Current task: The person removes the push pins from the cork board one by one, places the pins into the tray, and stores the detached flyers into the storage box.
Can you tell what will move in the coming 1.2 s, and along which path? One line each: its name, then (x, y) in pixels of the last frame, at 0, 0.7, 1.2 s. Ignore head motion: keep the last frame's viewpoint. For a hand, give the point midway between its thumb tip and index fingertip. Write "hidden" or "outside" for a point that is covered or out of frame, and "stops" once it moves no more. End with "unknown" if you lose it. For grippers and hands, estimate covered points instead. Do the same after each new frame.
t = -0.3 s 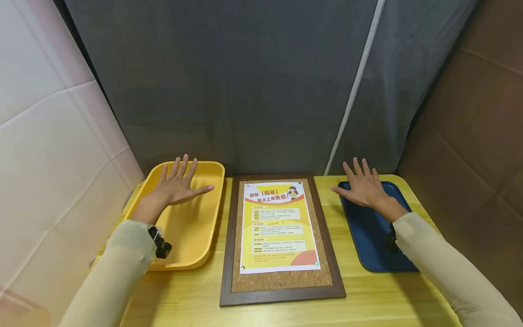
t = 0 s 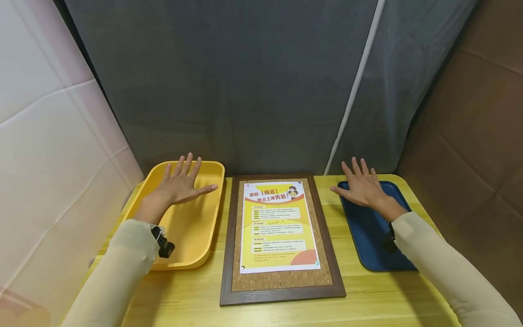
left hand: (198, 171) (210, 174) unknown

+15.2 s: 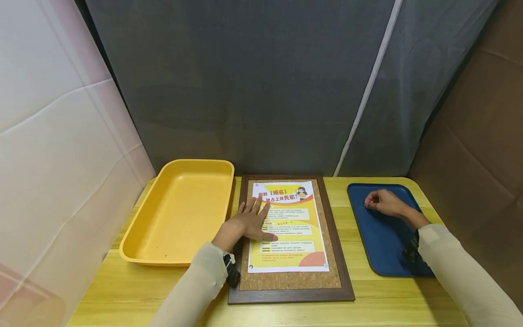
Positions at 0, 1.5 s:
right hand: (353, 205) (311, 187)

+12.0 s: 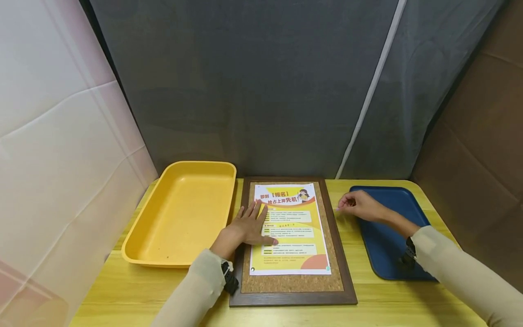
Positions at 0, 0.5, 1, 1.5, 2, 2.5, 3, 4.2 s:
pink push pin: (338, 208) (353, 207) (365, 207) (375, 209) (377, 210) (378, 211) hidden (379, 211)
right hand: (327, 209) (341, 208) (354, 207) (364, 209) (366, 211) (366, 211) (363, 210) (333, 227)

